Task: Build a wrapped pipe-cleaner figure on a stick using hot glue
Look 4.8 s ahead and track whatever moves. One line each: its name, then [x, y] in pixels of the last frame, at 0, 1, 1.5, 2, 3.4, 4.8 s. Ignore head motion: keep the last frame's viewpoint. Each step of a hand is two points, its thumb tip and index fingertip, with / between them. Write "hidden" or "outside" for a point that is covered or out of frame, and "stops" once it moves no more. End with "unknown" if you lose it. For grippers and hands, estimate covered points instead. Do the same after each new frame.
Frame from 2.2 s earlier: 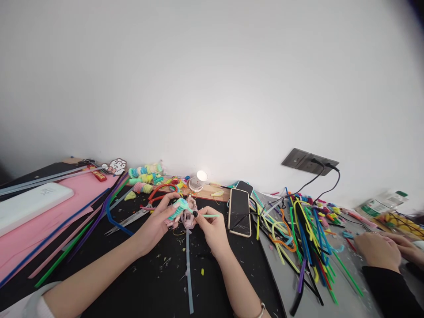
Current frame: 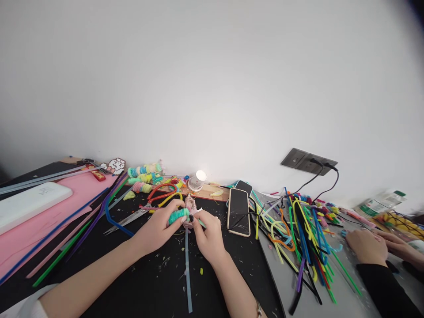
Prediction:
teal wrapped pipe-cleaner figure: [179, 216] [179, 217] [180, 217] [181, 226] [180, 228] [179, 220]
left hand: [185, 215]/[187, 211] [185, 217]/[188, 213] [185, 218]/[188, 213] [188, 224]/[190, 226] [187, 231]/[191, 216] [182, 223]/[187, 207]
right hand: [194, 218]/[189, 226] [193, 216]/[189, 227] [194, 216]/[189, 226] [195, 216]/[195, 227] [190, 220]/[194, 224] [214, 212]/[199, 217]

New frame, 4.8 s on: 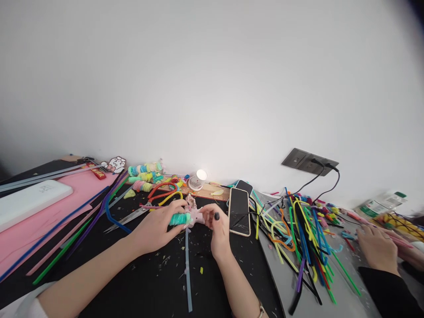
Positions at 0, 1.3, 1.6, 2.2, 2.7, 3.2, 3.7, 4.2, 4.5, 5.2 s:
teal wrapped pipe-cleaner figure: [180, 219] [183, 243] [183, 238] [179, 219] [179, 226] [163, 200] [172, 205] [172, 208] [171, 205] [171, 204]
pink hot glue gun: [193, 215] [193, 215] [193, 215] [193, 215] [193, 215] [193, 215] [193, 215] [193, 215] [191, 212] [213, 200]
left hand: [183, 222]/[188, 207] [189, 249]/[200, 212] [190, 238]/[199, 207] [186, 218]/[186, 191] [187, 227]/[191, 196] [170, 197]/[159, 177] [178, 205]/[173, 185] [179, 207]/[176, 187] [176, 206]/[173, 185] [175, 205]/[177, 186]
right hand: [215, 211]/[199, 216] [200, 207]/[201, 216] [206, 204]/[205, 213] [212, 203]/[215, 210] [216, 200]/[213, 210] [215, 200]/[210, 203] [215, 200]/[215, 213] [224, 199]/[214, 194] [207, 221]/[200, 206] [210, 207]/[207, 200]

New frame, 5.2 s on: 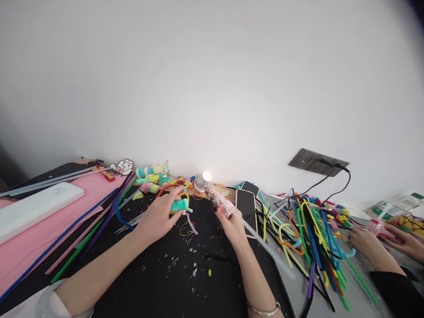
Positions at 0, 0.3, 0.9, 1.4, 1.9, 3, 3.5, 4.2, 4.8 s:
teal wrapped pipe-cleaner figure: [179, 206] [180, 208] [180, 209] [181, 210] [181, 212] [182, 210] [187, 219] [191, 228] [194, 232]
pink hot glue gun: [222, 203] [219, 206] [213, 212] [214, 211] [214, 210] [206, 213] stops
left hand: [183, 207]/[184, 188] [184, 210]/[187, 191] [184, 211]/[187, 190] [185, 212]/[190, 192] [184, 214]/[191, 193] [184, 213]/[189, 191] [189, 222]/[198, 200] [188, 230]/[203, 218] [190, 234]/[200, 228]

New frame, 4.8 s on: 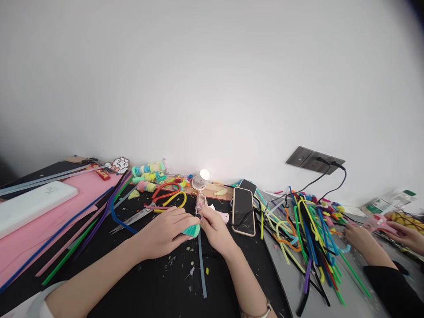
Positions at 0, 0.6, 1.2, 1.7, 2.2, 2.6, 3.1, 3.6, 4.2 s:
teal wrapped pipe-cleaner figure: [191, 231] [190, 227] [184, 206] [178, 203] [174, 200] [174, 200] [183, 209] [188, 214] [188, 213]
left hand: [187, 232]/[198, 227] [189, 229]/[197, 224] [186, 205]/[187, 199] [178, 198]/[177, 202] [173, 194]/[173, 201] [172, 195]/[173, 199] [184, 204]/[187, 203] [192, 213]/[193, 207] [192, 212]/[194, 207]
right hand: [199, 215]/[203, 225] [202, 211]/[203, 223] [198, 220]/[198, 213] [211, 213]/[207, 203] [215, 222]/[210, 207] [214, 222]/[209, 205] [196, 220]/[197, 204] [194, 218]/[194, 212] [196, 217]/[194, 213]

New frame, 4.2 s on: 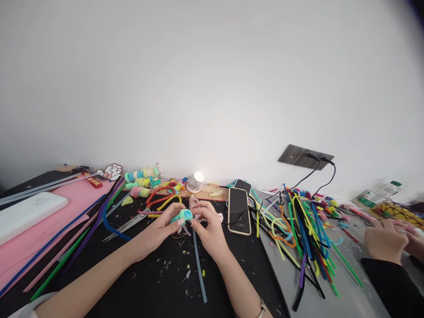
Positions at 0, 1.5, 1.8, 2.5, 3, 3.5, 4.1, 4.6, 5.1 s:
left hand: [185, 215]/[188, 209] [186, 225]/[187, 211] [186, 227]/[184, 214] [186, 228]/[185, 218] [179, 227]/[185, 217] [177, 225]/[184, 217] [177, 226]/[182, 220] stops
right hand: [190, 220]/[188, 215] [191, 221]/[189, 216] [189, 223]/[188, 217] [186, 224]/[186, 220] [185, 228]/[187, 223] [184, 227]/[187, 225] [184, 230]/[186, 226] [185, 227]/[186, 225] [186, 229]/[183, 224]

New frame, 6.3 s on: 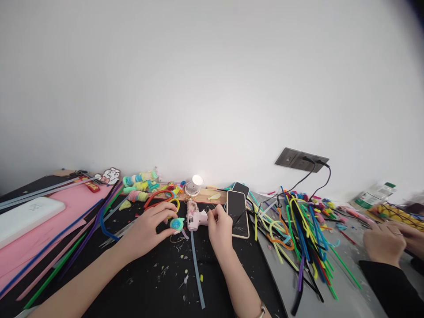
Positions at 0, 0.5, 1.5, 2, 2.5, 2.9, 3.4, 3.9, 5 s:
teal wrapped pipe-cleaner figure: [176, 224] [174, 224] [170, 224] [169, 224] [169, 224] [168, 224] [169, 224] [179, 220] [183, 218]
left hand: [174, 226]/[177, 220] [171, 225]/[176, 219] [163, 224]/[166, 219] [163, 226]/[166, 220] [164, 225]/[167, 219] [164, 225]/[167, 218] [164, 226]/[166, 219] [172, 222]/[173, 212] [177, 224]/[175, 215]
right hand: [211, 210]/[212, 221] [206, 228]/[200, 209] [192, 227]/[190, 227] unknown

